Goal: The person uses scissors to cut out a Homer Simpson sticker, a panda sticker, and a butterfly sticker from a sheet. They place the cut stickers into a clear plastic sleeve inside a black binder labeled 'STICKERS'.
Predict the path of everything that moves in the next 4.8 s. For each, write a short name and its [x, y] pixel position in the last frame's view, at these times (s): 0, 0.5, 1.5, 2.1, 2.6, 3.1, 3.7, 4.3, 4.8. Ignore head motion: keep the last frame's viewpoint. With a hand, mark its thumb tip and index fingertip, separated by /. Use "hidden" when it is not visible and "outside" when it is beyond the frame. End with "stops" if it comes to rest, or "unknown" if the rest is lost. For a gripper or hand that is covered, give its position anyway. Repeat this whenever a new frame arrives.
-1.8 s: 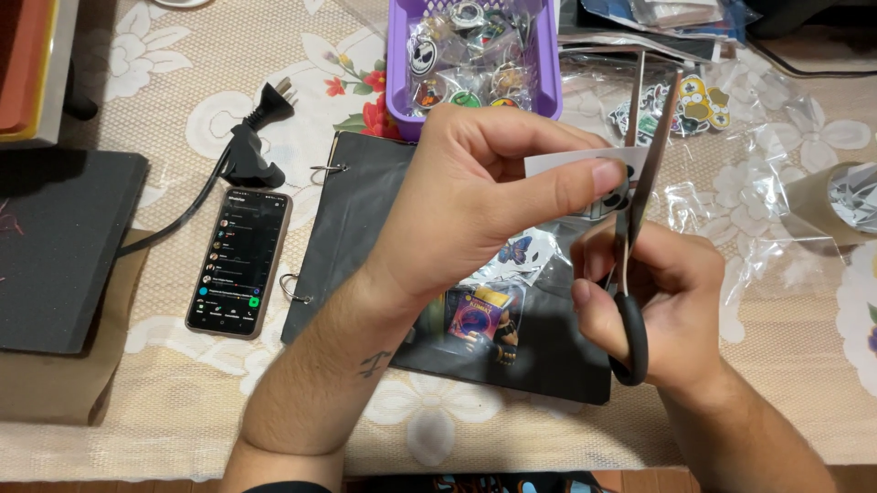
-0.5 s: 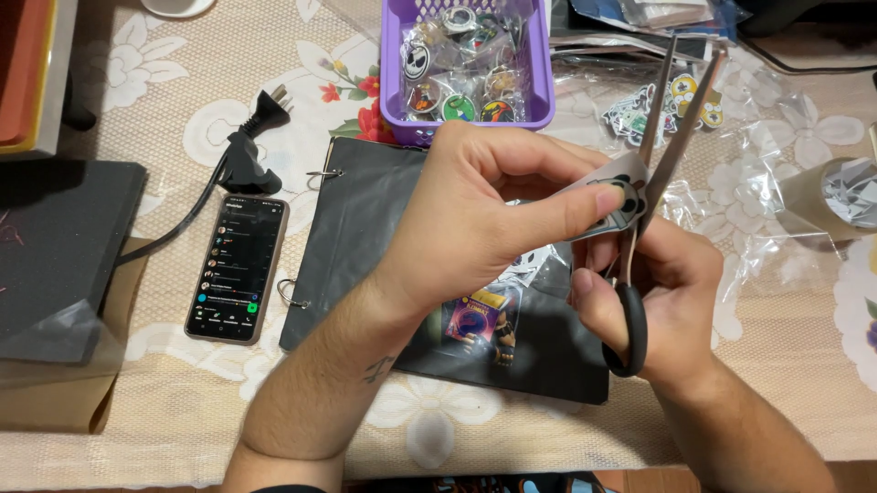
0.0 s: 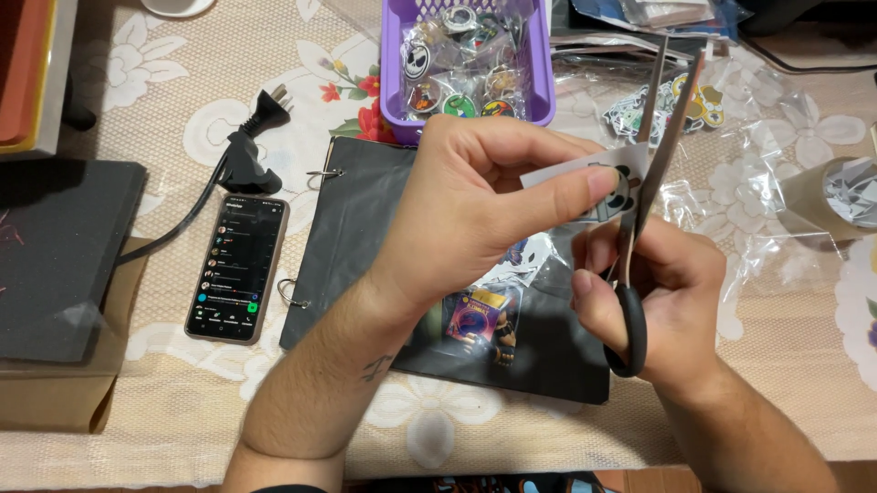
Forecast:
panda sticker: [598, 186] [570, 181] [596, 174] [605, 180] [602, 172] [595, 160] [581, 155] [591, 175] [596, 177]
left hand: [608, 182]/[613, 168] [597, 167]/[602, 154] [614, 182]/[614, 191] [626, 192]/[624, 210] [623, 182]/[613, 201] [606, 162]/[602, 180] [594, 158]/[586, 174] [607, 183]/[607, 179] [612, 184]/[610, 196]
right hand: [574, 271]/[606, 280] [567, 284]/[591, 288] [574, 281]/[608, 282] [580, 279]/[611, 283] [580, 271]/[613, 284] [574, 275]/[607, 285] [564, 285]/[592, 293] [568, 280]/[604, 288] [570, 277]/[606, 287]

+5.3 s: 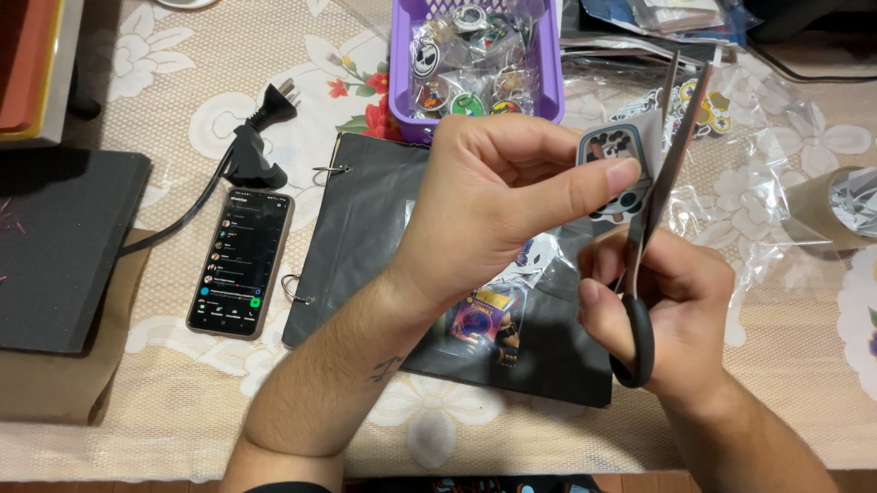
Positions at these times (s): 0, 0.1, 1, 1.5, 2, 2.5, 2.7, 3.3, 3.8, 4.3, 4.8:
black-handled scissors: [640, 233] [641, 233] [650, 240] [649, 244] [650, 239] [652, 232] [657, 230] [671, 228] [672, 228] [674, 230] [664, 228]
panda sticker: [614, 170] [613, 170] [636, 182] [632, 191] [632, 190] [634, 186] [647, 178] [651, 210] [651, 213] [647, 204] [632, 188]
left hand: [628, 175]/[626, 170] [627, 174]/[627, 171] [636, 182]/[638, 192] [634, 192]/[621, 212] [636, 193]/[613, 224] [637, 189]/[636, 191] [652, 178]/[644, 208] [653, 205]/[657, 193] [653, 210]/[651, 206] [649, 199]/[638, 195] [636, 182]/[633, 173]
right hand: [579, 281]/[614, 294] [579, 282]/[612, 294] [585, 284]/[618, 289] [588, 286]/[615, 292] [586, 282]/[618, 293] [585, 274]/[614, 289] [590, 270]/[615, 281] [606, 266]/[620, 264] [611, 270]/[624, 261] [610, 271]/[634, 277] [603, 273]/[628, 280]

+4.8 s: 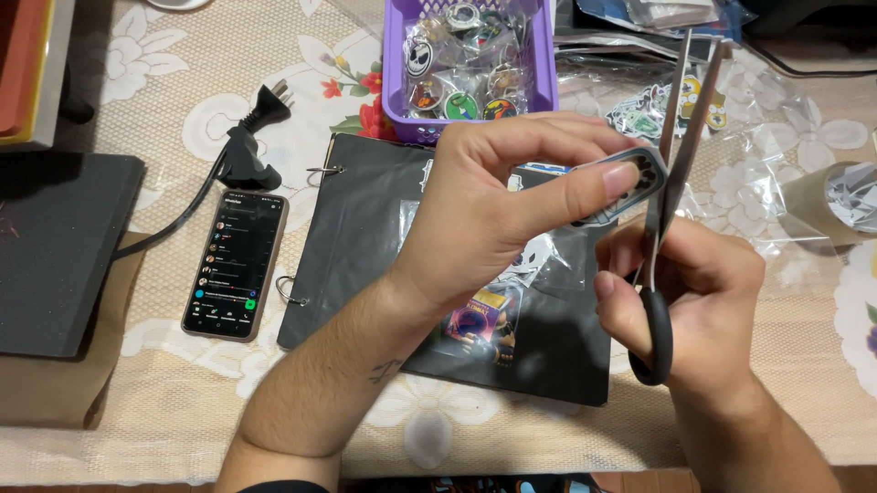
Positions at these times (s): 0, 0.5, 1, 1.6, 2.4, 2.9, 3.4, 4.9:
black-handled scissors: [656, 226] [644, 230] [644, 224] [664, 222] [662, 218] [688, 239] [704, 322] [664, 347]
panda sticker: [621, 186] [595, 175] [593, 168] [617, 183] [607, 168] [652, 194] [642, 244] [552, 263]
left hand: [625, 179]/[622, 171] [613, 168]/[612, 159] [615, 162]/[616, 148] [637, 188]/[642, 161] [625, 172]/[623, 162] [669, 209]/[646, 235] [662, 258]/[651, 243] [550, 266]/[554, 259]
right hand: [596, 271]/[621, 278] [586, 280]/[610, 286] [584, 279]/[608, 283] [597, 271]/[627, 283] [600, 269]/[626, 276] [633, 283]/[654, 292] [668, 337]/[681, 304] [842, 211]/[847, 204]

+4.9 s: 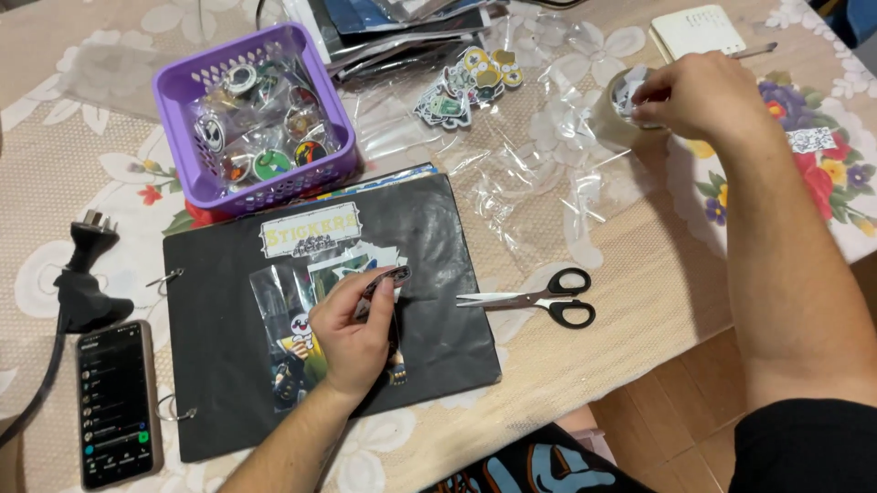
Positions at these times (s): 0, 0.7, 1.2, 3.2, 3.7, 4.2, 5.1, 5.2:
panda sticker: [389, 277] [418, 276] [431, 311] hidden hidden hidden hidden hidden
clear plastic bag: [534, 151] [534, 151] [534, 151] [534, 151] [534, 151] [513, 144] [548, 144] [539, 154]
left hand: [386, 280]/[391, 271] [419, 287]/[416, 287] [389, 322]/[392, 323] [607, 245]/[603, 192] [595, 203]/[607, 210] [601, 180]/[609, 197] [580, 214]/[594, 183] [559, 256]/[583, 227]
right hand: [637, 113]/[642, 103] [567, 143]/[572, 151] [462, 327]/[455, 329] unknown

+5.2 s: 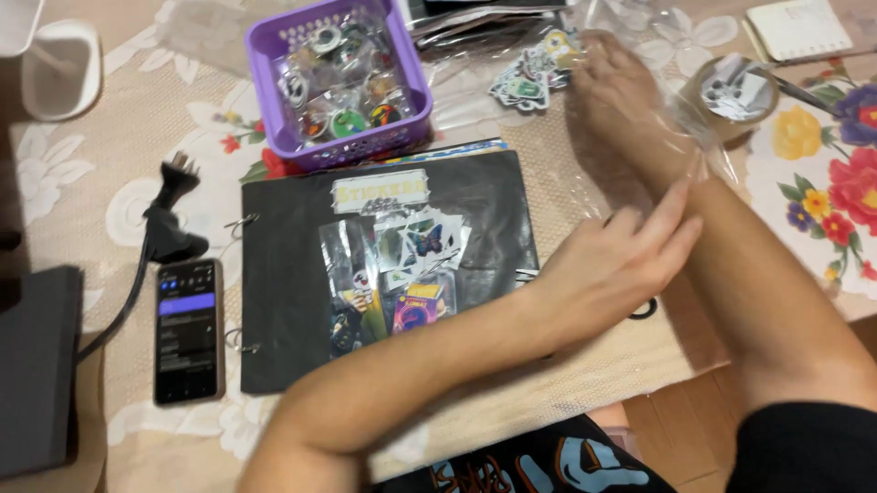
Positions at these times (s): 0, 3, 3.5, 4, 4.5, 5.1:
blue butterfly sticker: [426, 240] [426, 240] [426, 240] [426, 240] [424, 223] [431, 220]
clear plastic bag: [651, 130] [614, 131] stops
left hand: [645, 242]/[677, 213] [291, 330]/[234, 296] [454, 298]/[419, 177] [453, 290]/[402, 164] [453, 293]/[392, 162] [452, 292]/[392, 162]

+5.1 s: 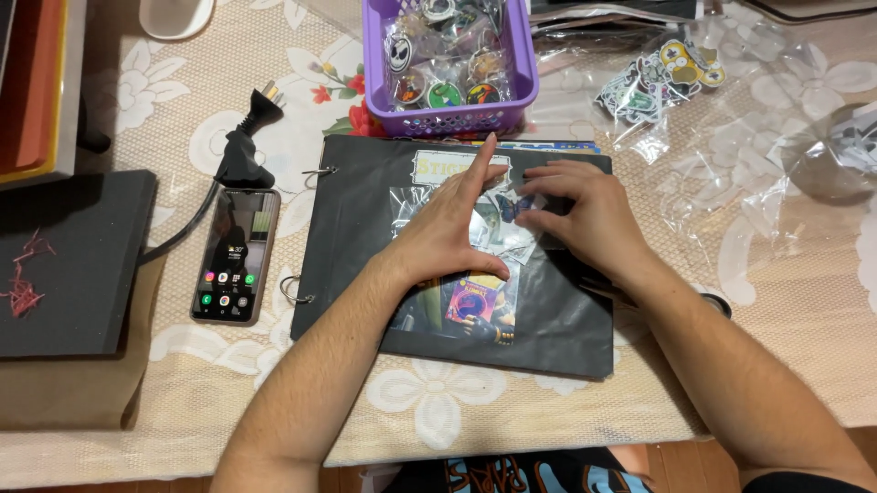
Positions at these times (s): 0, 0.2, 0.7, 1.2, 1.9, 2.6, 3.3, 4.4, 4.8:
black-handled scissors: [658, 301] [658, 301] [658, 301] [665, 314] [767, 260] [655, 147] [585, 188] [585, 183] [581, 181]
blue butterfly sticker: [513, 207] [529, 208] [595, 181] [569, 237] [591, 180] [549, 108] [541, 121] [530, 103] [516, 88]
left hand: [515, 285]/[490, 140] [516, 283]/[492, 140] [531, 238]/[512, 166] [552, 245]/[546, 232] [587, 188]/[591, 179] [571, 150]/[569, 153] [565, 159]/[568, 162] [559, 147]/[558, 162] [554, 136]/[534, 182]
right hand: [519, 217]/[522, 191] [533, 208]/[539, 192] [610, 172]/[625, 146] [679, 323]/[668, 280] [663, 318]/[699, 262] [571, 207]/[607, 189] [539, 226]/[563, 236] [544, 225]/[565, 236] [534, 229]/[563, 244]

